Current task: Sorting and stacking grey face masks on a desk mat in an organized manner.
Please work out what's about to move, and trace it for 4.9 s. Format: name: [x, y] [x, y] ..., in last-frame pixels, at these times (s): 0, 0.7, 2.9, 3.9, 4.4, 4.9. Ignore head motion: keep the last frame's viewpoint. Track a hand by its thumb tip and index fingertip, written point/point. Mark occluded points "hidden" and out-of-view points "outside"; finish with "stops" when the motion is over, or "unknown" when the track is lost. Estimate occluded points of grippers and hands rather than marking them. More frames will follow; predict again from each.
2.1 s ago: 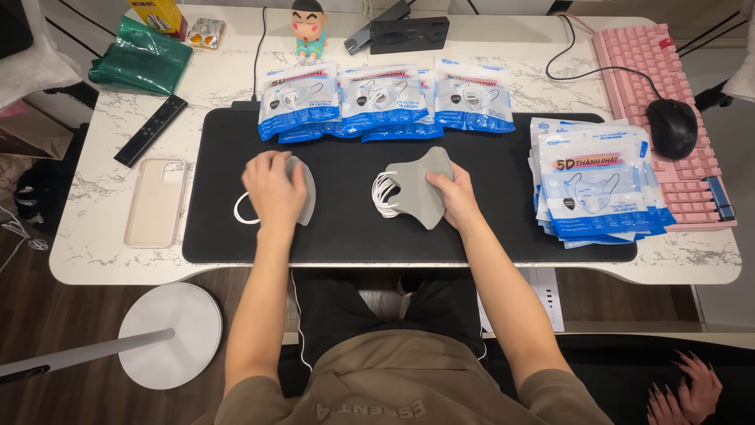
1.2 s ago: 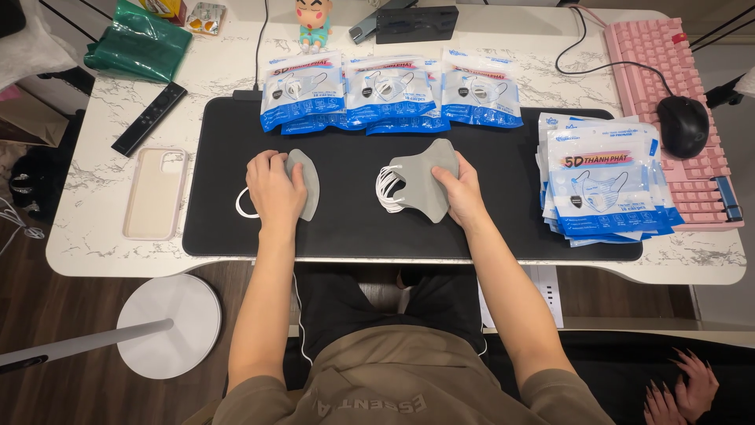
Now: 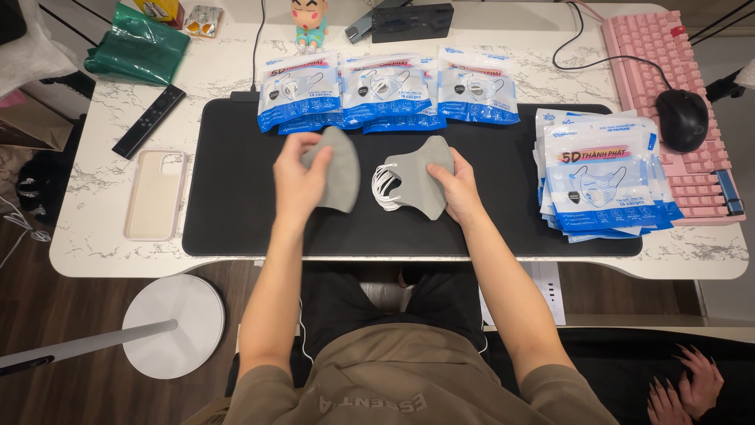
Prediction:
grey face mask: [333, 171] [431, 177] hidden hidden hidden hidden
left hand: [329, 149]/[319, 140] [432, 152]/[425, 145] unknown
right hand: [427, 163]/[429, 156] [451, 147]/[433, 156] [431, 162]/[428, 154] stops

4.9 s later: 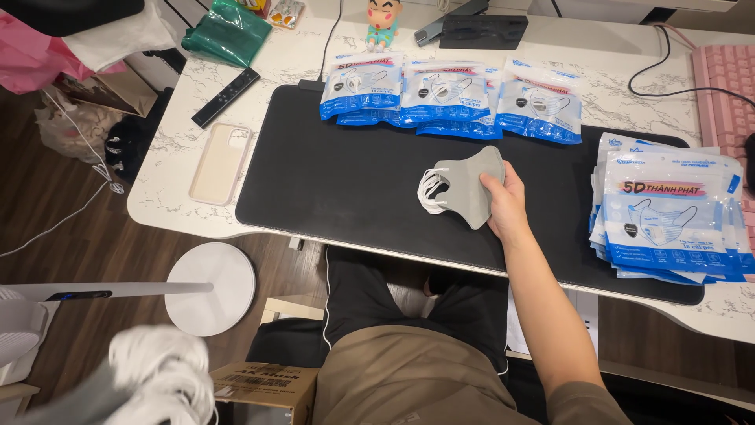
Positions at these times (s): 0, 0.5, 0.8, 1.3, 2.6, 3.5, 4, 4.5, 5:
thick stack of grey face masks: [136, 384] [286, 183] [333, 157] [354, 155] [290, 159] [328, 172] [318, 175] [314, 168] [314, 168]
left hand: [105, 378]/[115, 391] [290, 175]/[272, 149] [338, 150]/[317, 132] [330, 164]/[344, 155] [327, 182]/[333, 176] [359, 211]/[382, 175] [369, 224]/[366, 179] [344, 229]/[370, 178] [326, 154]/[311, 133]

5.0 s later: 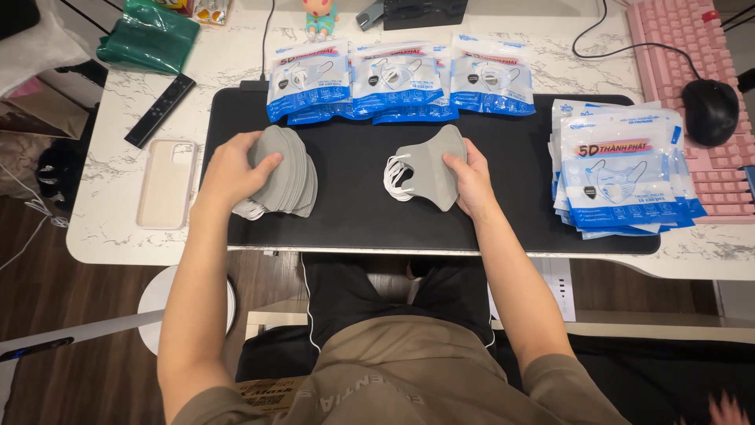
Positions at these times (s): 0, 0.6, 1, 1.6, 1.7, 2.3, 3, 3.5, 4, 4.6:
small stack of grey face masks: [428, 168] [427, 170] [446, 170] [440, 173] [441, 171] [425, 167] [438, 170] [448, 172] [442, 179] [438, 184]
grey face mask: [267, 165] [342, 168] [429, 174] [440, 173] [441, 171] hidden hidden hidden hidden hidden
blue and white mask pouch: [621, 169] [621, 169] [621, 169] [621, 169] [621, 169] [629, 175] [469, 170] [395, 159] [389, 158] [375, 162]
left hand: [281, 156]/[261, 136] [345, 139]/[347, 135] [438, 145]/[435, 137] [446, 147]/[435, 138] [444, 147]/[433, 138] [578, 151]/[548, 147] [472, 117]/[481, 111] [445, 179]/[429, 155] [421, 182]/[408, 161] [412, 184]/[420, 169]
right hand: [444, 155]/[443, 146] [444, 156]/[442, 147] [446, 155]/[442, 149] [444, 153]/[443, 150] [442, 153]/[442, 149] [438, 152]/[440, 147] [443, 155]/[444, 136] [439, 156]/[440, 149] [425, 177]/[429, 164] [447, 181]/[452, 161]

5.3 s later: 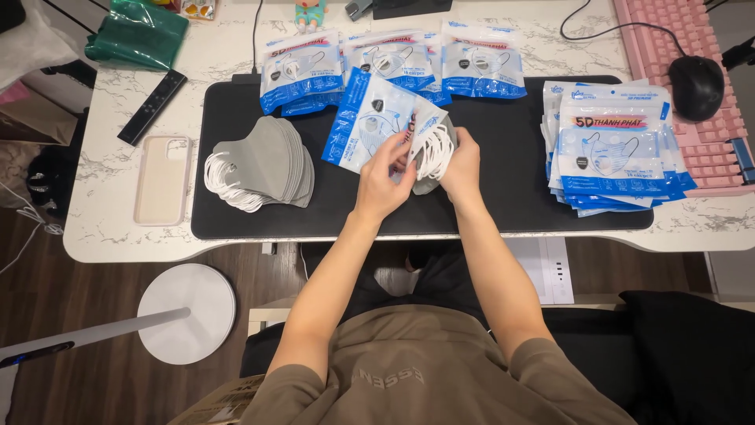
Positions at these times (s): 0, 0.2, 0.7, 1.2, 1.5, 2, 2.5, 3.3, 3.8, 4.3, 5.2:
blue and white mask pouch: [380, 124] [384, 134] [408, 128] [420, 133] [453, 113] [416, 140] [422, 163] [419, 168] [418, 169] [419, 167] [418, 180]
left hand: [415, 159]/[410, 139] [414, 159]/[418, 145] [426, 169]/[436, 160] [443, 192]/[445, 171] [453, 194]/[432, 141] [404, 144]/[394, 134] [396, 126]/[397, 123] [389, 127]/[393, 132] [384, 126]/[390, 137] [396, 130]/[395, 131] [409, 146]/[405, 143]
right hand: [418, 140]/[435, 144] [415, 141]/[427, 156] [406, 141]/[419, 149] [410, 135]/[415, 137] [446, 139]/[445, 136] [447, 128]/[469, 109] [449, 123]/[445, 124] [450, 121]/[444, 127] [449, 121]/[446, 131] [440, 126]/[440, 130] [425, 140]/[428, 138]

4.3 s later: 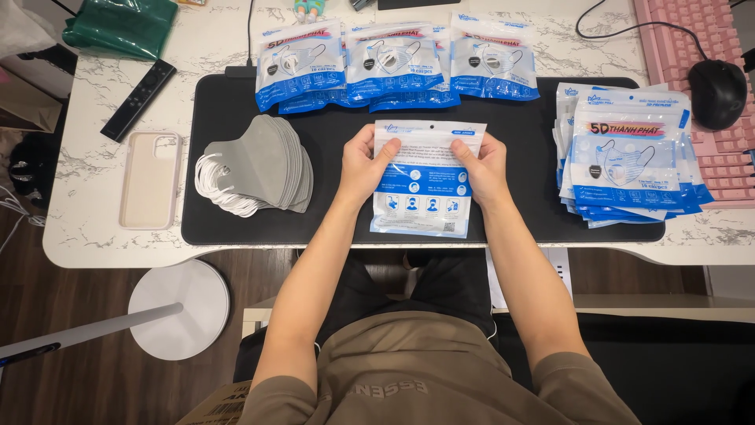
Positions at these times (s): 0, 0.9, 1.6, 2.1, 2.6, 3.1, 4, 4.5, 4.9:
blue and white mask pouch: [425, 178] [423, 191] [426, 189] [419, 191] [411, 160] [425, 132] [484, 58] stops
left hand: [400, 137]/[399, 138] [414, 154]/[410, 150] [412, 152]/[412, 149] [412, 152]/[412, 147] [388, 129]/[391, 129] [336, 121]/[386, 114] [360, 126]/[395, 126] [382, 129]/[398, 129] [377, 154]/[379, 140]
right hand: [447, 134]/[447, 138] [431, 149]/[434, 146] [434, 153]/[434, 135] [419, 148]/[421, 148] [387, 210]/[410, 156] [429, 187]/[439, 142] [503, 59]/[535, 51] [436, 147]/[439, 134] [437, 152]/[434, 141]

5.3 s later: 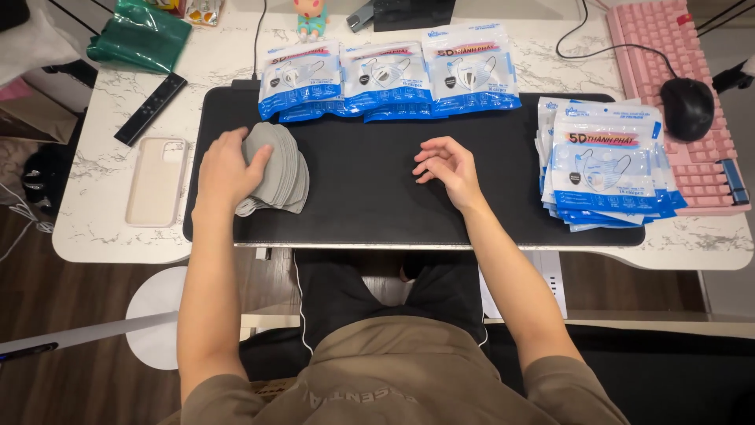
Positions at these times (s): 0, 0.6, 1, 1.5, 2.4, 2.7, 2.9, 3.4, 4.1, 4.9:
grey face mask: [260, 159] [258, 154] [382, 165] [421, 169] [420, 170] [421, 170] [423, 168] [423, 168] [425, 168] [437, 166]
grey face mask: hidden hidden [261, 162] [261, 162] [261, 162] [261, 162] [261, 162] [264, 159] [265, 163] [406, 172]
left hand: [267, 146]/[246, 135] [245, 134]/[240, 131] [385, 141]/[382, 135] [425, 147]/[420, 139] [265, 130]/[264, 127] [262, 138]/[269, 132] [266, 139]/[264, 128] [267, 139]/[257, 132] [257, 144]/[255, 141] [401, 147]/[399, 140]
right hand: [427, 161]/[421, 146] [436, 159]/[419, 142] [439, 160]/[414, 146] [419, 161]/[418, 159] [424, 151]/[419, 148] [425, 151]/[420, 147] [428, 148]/[422, 145] [426, 148]/[422, 146] [427, 148]/[422, 145] [443, 134]/[423, 140]

